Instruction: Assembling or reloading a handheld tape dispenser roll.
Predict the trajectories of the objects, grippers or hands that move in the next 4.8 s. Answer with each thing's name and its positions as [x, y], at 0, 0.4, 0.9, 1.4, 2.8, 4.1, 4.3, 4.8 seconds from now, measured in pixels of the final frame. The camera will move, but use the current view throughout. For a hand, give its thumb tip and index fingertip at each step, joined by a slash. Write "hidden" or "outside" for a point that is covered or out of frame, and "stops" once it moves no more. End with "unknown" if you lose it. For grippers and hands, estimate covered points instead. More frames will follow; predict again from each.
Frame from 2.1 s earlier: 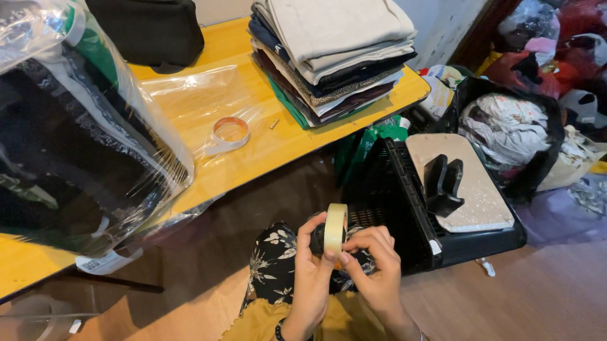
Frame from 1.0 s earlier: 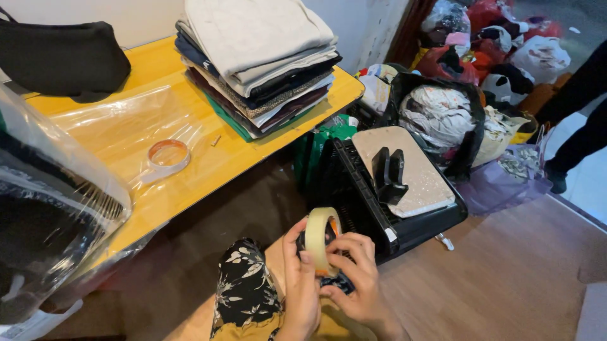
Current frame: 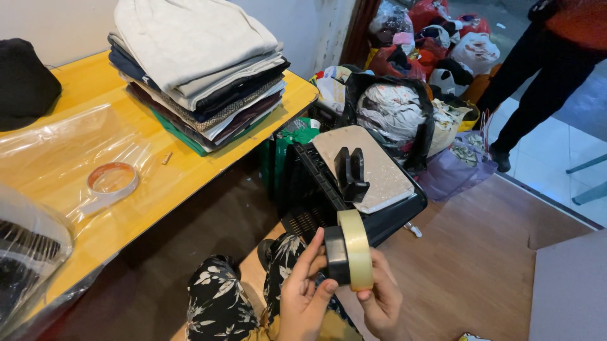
clear yellowish tape roll: [357, 249] [354, 250] [352, 253] [345, 256] [311, 260] [304, 266] [304, 267] [309, 263]
black plastic spool hub: [336, 254] [334, 256] [333, 257] [327, 258] [302, 277] [293, 283] [292, 284] [311, 280]
left hand: [337, 278]/[317, 233] [334, 281]/[315, 233] [332, 282]/[313, 235] [339, 288]/[309, 238] [338, 290]/[279, 255] [321, 294]/[269, 260] [312, 289]/[269, 261] [297, 303]/[274, 267]
right hand: [362, 288]/[353, 274] [360, 290]/[349, 278] [359, 292]/[350, 288] [354, 295]/[340, 282] [352, 274]/[326, 255] [345, 275]/[322, 257] [346, 275]/[323, 260] [338, 288]/[325, 249]

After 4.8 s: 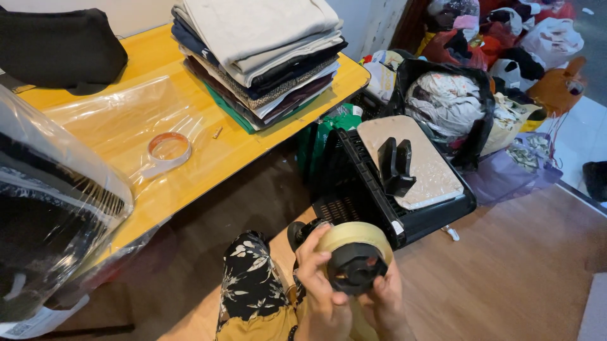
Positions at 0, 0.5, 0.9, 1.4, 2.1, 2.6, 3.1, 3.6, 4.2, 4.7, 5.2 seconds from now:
clear yellowish tape roll: [355, 252] [361, 243] [345, 238] [350, 241] [315, 255] [312, 261] [314, 271] [304, 264] [320, 270] [290, 245] [293, 241]
black plastic spool hub: [356, 269] [368, 259] [366, 255] [365, 253] [329, 265] [328, 275] [329, 284] [317, 273] [328, 281] [290, 248] [293, 242]
left hand: [346, 291]/[322, 252] [349, 263]/[351, 238] [343, 256]/[340, 237] [343, 260]/[337, 236] [299, 263]/[305, 233] [311, 299]/[309, 246] [320, 312]/[307, 264] [313, 293]/[297, 257] [339, 287]/[316, 267] [264, 254]/[283, 222] [270, 244]/[284, 228]
right hand: [381, 280]/[367, 240] [388, 252]/[385, 224] [365, 272]/[376, 220] [340, 276]/[382, 222] [309, 291]/[335, 228] [308, 300]/[328, 239] [309, 310]/[324, 253] [355, 210]/[320, 217] [319, 224]/[321, 249] [337, 196]/[308, 206] [314, 243]/[298, 225]

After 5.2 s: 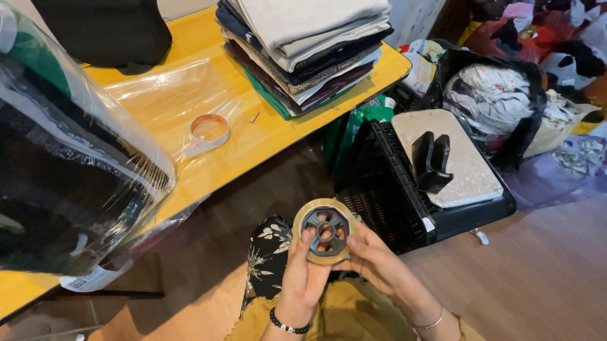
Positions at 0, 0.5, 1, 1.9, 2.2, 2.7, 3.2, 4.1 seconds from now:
clear yellowish tape roll: [325, 230] [329, 235] [340, 245] [344, 255] [343, 252] [338, 242] [337, 253] [336, 239]
black plastic spool hub: [325, 231] [329, 236] [348, 258] [346, 271] [346, 266] [339, 252] [342, 264] [337, 251]
left hand: [303, 231]/[316, 217] [311, 232]/[321, 220] [339, 269]/[340, 222] [344, 264]/[344, 236] [341, 256]/[341, 242] [302, 253]/[290, 201] [353, 273]/[345, 235] [327, 242]/[322, 224]
right hand: [348, 234]/[331, 215] [347, 236]/[334, 222] [359, 250]/[348, 219] [362, 261]/[354, 240] [359, 251]/[352, 236] [362, 251]/[358, 225] [355, 263]/[349, 235] [355, 248]/[352, 221]

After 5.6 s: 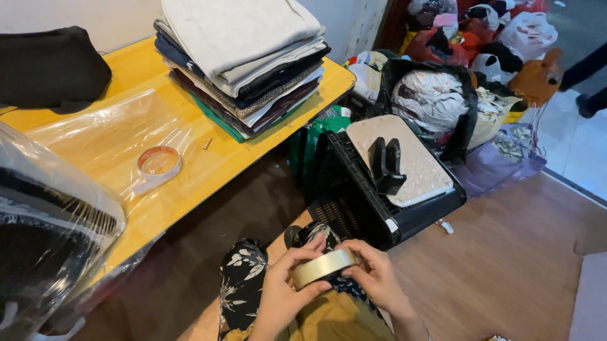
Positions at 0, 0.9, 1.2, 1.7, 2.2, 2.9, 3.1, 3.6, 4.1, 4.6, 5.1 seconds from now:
clear yellowish tape roll: [323, 268] [336, 259] [337, 262] [338, 259] [334, 266] [336, 253] [332, 255] [310, 250] [306, 250] [223, 256] [238, 248]
black plastic spool hub: [330, 278] [343, 268] [344, 270] [346, 268] [341, 275] [337, 259] [333, 260] [312, 253] [307, 252] [223, 257] [239, 249]
small spindle pin: [208, 143] [208, 143] [208, 143] [208, 143] [208, 143] [208, 143] [208, 143] [208, 143] [208, 143] [208, 143] [246, 149]
left hand: [329, 282]/[322, 252] [332, 277]/[319, 234] [340, 283]/[331, 247] [335, 275]/[324, 237] [330, 279]/[324, 258] [322, 259]/[315, 235] [316, 257]/[317, 247] [296, 254]/[295, 247] [300, 255]/[292, 241] [204, 258]/[208, 244] [216, 254]/[223, 237]
right hand: [346, 270]/[341, 247] [351, 264]/[347, 240] [353, 265]/[353, 240] [346, 271]/[345, 245] [348, 272]/[350, 246] [350, 264]/[352, 234] [346, 264]/[348, 230] [326, 259]/[328, 230] [325, 261]/[321, 244] [236, 166]/[223, 153] [248, 157]/[250, 148]

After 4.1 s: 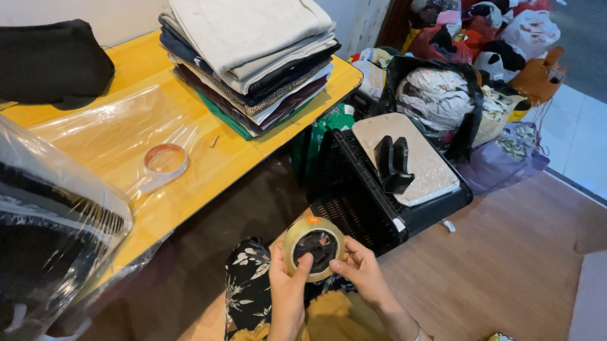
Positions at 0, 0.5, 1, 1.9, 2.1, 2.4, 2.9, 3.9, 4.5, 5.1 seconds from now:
clear yellowish tape roll: [314, 249] [230, 255] [245, 247] [304, 232] [302, 231] [317, 231] [319, 225] [341, 209] [316, 225] [319, 223]
black plastic spool hub: [315, 251] [230, 256] [246, 248] [305, 233] [303, 230] [318, 230] [320, 225] [343, 208] [317, 225] [321, 221]
small spindle pin: [214, 141] [214, 141] [254, 148] hidden hidden hidden hidden hidden hidden hidden
black plastic crate with board on top: [388, 182] [388, 182] [388, 182] [398, 182] [393, 194] [369, 221] [337, 215] [320, 211] [320, 208] [322, 206]
left hand: [308, 254]/[299, 239] [211, 257]/[215, 243] [224, 253]/[229, 236] [293, 235]/[289, 225] [292, 233]/[289, 223] [306, 230]/[303, 219] [309, 225]/[305, 215] [342, 210]/[329, 198] [315, 229]/[303, 217] [320, 227]/[309, 217]
right hand: [333, 260]/[328, 242] [242, 164]/[229, 151] [254, 156]/[256, 146] [398, 225]/[400, 206] [394, 245]/[396, 224] [380, 290]/[381, 263] [377, 287]/[368, 263] [367, 277]/[361, 254] [357, 262]/[361, 253] [371, 241]/[374, 233]

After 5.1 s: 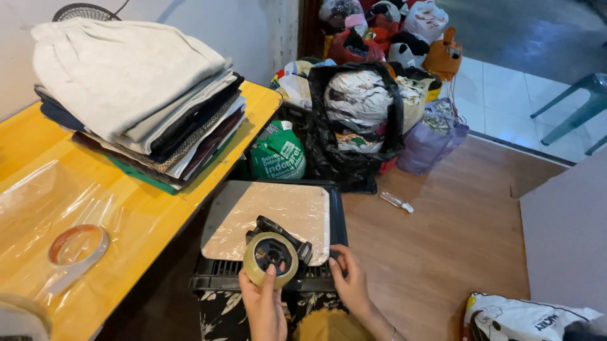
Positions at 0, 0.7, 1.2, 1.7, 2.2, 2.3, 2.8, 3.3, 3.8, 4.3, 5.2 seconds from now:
clear yellowish tape roll: [270, 260] [280, 262] [294, 253] [312, 242] [294, 253] [296, 255] [316, 272] [292, 264] [308, 263] [308, 268] [301, 289]
black plastic spool hub: [272, 258] [284, 257] [291, 263] [312, 243] [286, 253] [288, 254] [314, 272] [283, 261] [298, 264] [297, 269] [293, 297]
small spindle pin: hidden hidden hidden hidden [339, 250] [336, 249] [330, 255] [325, 261] hidden hidden hidden
left hand: [272, 266]/[259, 257] [291, 269]/[271, 260] [286, 271]/[275, 258] [220, 281]/[258, 285] [276, 267]/[290, 263] [281, 269]/[295, 266] [286, 274]/[299, 265] [308, 287]/[277, 260] [328, 301]/[294, 257] [310, 289]/[292, 256] [285, 272]/[272, 258]
right hand: [331, 260]/[332, 250] [303, 288]/[297, 262] [311, 268]/[314, 253] [336, 241]/[326, 242] [336, 254]/[325, 236] [333, 255]/[324, 237] [332, 268]/[327, 259] [339, 258]/[334, 255] [321, 260]/[313, 258] [324, 261]/[321, 265] [311, 276]/[311, 279]

